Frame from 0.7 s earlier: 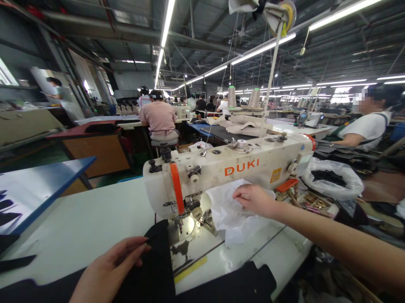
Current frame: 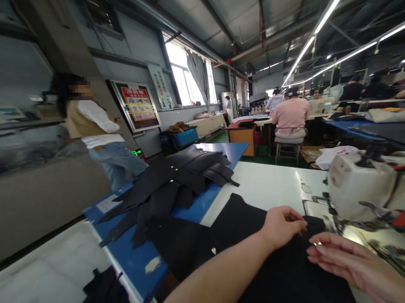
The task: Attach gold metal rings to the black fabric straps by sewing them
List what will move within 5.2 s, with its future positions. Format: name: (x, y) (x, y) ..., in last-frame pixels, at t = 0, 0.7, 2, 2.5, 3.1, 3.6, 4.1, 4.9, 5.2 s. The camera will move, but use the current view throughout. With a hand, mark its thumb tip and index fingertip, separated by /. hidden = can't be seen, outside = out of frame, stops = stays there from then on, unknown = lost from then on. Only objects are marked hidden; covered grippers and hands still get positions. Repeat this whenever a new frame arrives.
gold metal D-ring: (318, 244) (322, 233) (322, 234) (323, 231) (328, 236) (326, 235) (328, 234) (325, 233) (324, 234)
left hand: (309, 226)/(305, 224) (322, 239)/(317, 238) (328, 231)/(313, 226) (321, 222)/(316, 226) (321, 240)/(314, 235) (324, 236)/(312, 231) (329, 237)/(321, 230) (323, 235)/(318, 230) (323, 235)/(319, 230)
right hand: (316, 244)/(310, 243) (327, 234)/(320, 233) (326, 233)/(316, 230) (327, 230)/(324, 233) (323, 238)/(323, 234) (327, 235)/(328, 239) (329, 235)/(329, 238) (327, 234)/(323, 230) (326, 233)/(321, 231)

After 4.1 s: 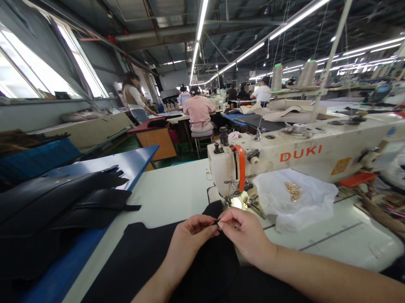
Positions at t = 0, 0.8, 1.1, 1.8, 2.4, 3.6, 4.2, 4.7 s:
large black fabric panel: (187, 279) (187, 279) (187, 279) (187, 279) (180, 292) outside (194, 299) (196, 293)
short black strap: (216, 223) (215, 222) (214, 223) (215, 228) (219, 230) (225, 219) (226, 221) (226, 223)
gold metal D-ring: (219, 225) (217, 226) (217, 226) (219, 234) (221, 240) (227, 227) (227, 226) hidden
left hand: (218, 229)/(215, 224) (215, 229)/(212, 226) (216, 228)/(213, 225) (213, 233)/(211, 230) (210, 233)/(219, 223) (217, 236)/(219, 217) (223, 225)/(226, 225) (225, 225)/(228, 230)
right hand: (220, 225)/(221, 228) (218, 226)/(217, 222) (218, 225)/(216, 224) (220, 228)/(218, 234) (231, 240)/(231, 245) (235, 228)/(237, 233) (224, 222)/(226, 226) (224, 220)/(226, 226)

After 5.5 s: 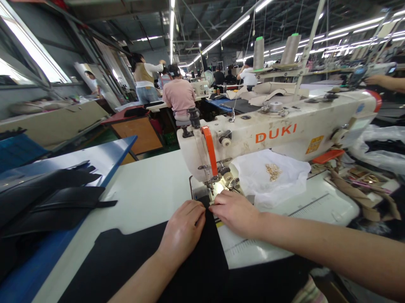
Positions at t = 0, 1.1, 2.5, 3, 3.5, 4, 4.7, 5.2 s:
large black fabric panel: (171, 273) (172, 269) (176, 258) (176, 258) (175, 269) (174, 273) (176, 266) (184, 247)
short black strap: (208, 207) (207, 206) (209, 202) (210, 203) (209, 207) (209, 204) (209, 204) (213, 194)
gold metal D-ring: hidden hidden hidden hidden hidden hidden (209, 213) (214, 201)
left hand: (204, 212)/(208, 214) (204, 213)/(206, 218) (209, 212)/(210, 213) (209, 213)/(210, 210) (208, 211)/(211, 209) (206, 212)/(211, 208) (205, 218)/(212, 208) (210, 206)/(216, 196)
right hand: (214, 212)/(214, 214) (220, 245)/(214, 243) (219, 245)/(216, 242) (219, 245)/(215, 242) (216, 233)/(215, 225) (214, 227)/(214, 220) (216, 227)/(215, 227) (220, 214)/(219, 215)

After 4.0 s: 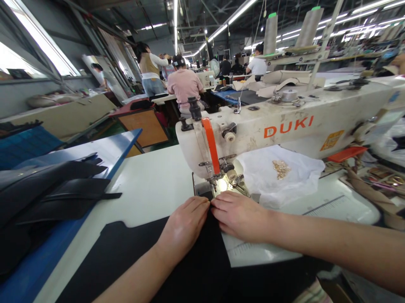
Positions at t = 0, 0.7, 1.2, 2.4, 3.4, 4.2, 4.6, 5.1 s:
large black fabric panel: (174, 269) (176, 263) (185, 244) (185, 237) (183, 234) (183, 232) (184, 235) (171, 283)
short black strap: (211, 201) (211, 201) (216, 191) (215, 188) (214, 188) (214, 188) (214, 188) (210, 212)
gold metal D-ring: hidden (211, 210) (216, 198) (215, 194) (214, 194) (214, 193) (214, 193) (211, 221)
left hand: (207, 210)/(213, 206) (206, 215)/(214, 205) (213, 203)/(219, 193) (212, 199)/(217, 190) (210, 198)/(215, 190) (210, 196)/(215, 189) (211, 194)/(214, 188) (204, 231)/(212, 218)
right hand: (216, 225)/(216, 217) (218, 225)/(217, 225) (223, 211)/(222, 212) (220, 205)/(221, 208) (218, 205)/(219, 207) (218, 202)/(218, 205) (219, 204)/(219, 206) (224, 227)/(213, 231)

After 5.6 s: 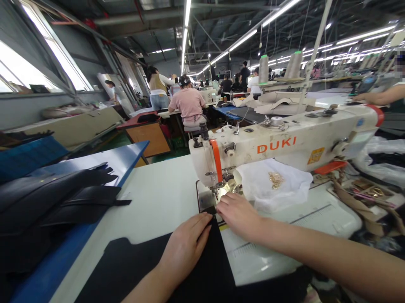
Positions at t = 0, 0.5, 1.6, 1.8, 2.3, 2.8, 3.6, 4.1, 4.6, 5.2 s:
large black fabric panel: (176, 279) (180, 266) (177, 273) (176, 272) (182, 244) (207, 234) (210, 226) stops
left hand: (208, 228)/(214, 218) (214, 213)/(218, 218) (210, 212)/(214, 215) (210, 212)/(214, 215) (209, 211)/(212, 213) stops
right hand: (221, 212)/(221, 215) (227, 221)/(227, 225) (224, 190)/(222, 194) (225, 185)/(227, 188) (226, 195)/(224, 191) (266, 198)/(258, 202) (229, 147)/(230, 151) (237, 139)/(237, 143) (219, 139)/(219, 146) (218, 139)/(216, 145)

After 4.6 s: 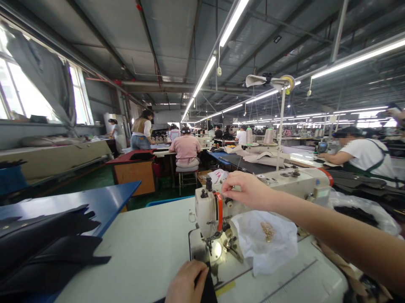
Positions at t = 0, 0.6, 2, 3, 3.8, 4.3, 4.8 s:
large black fabric panel: (208, 292) (208, 292) (206, 299) (208, 293) outside outside (205, 298)
pink-handled thread snips: hidden hidden hidden hidden hidden (331, 215) (359, 237)
right hand: (225, 193)/(225, 198) (223, 192)/(221, 196) (226, 193)/(225, 197) (243, 192)/(243, 195) (241, 150)/(241, 150) (342, 226)/(342, 230) (369, 246)/(364, 249)

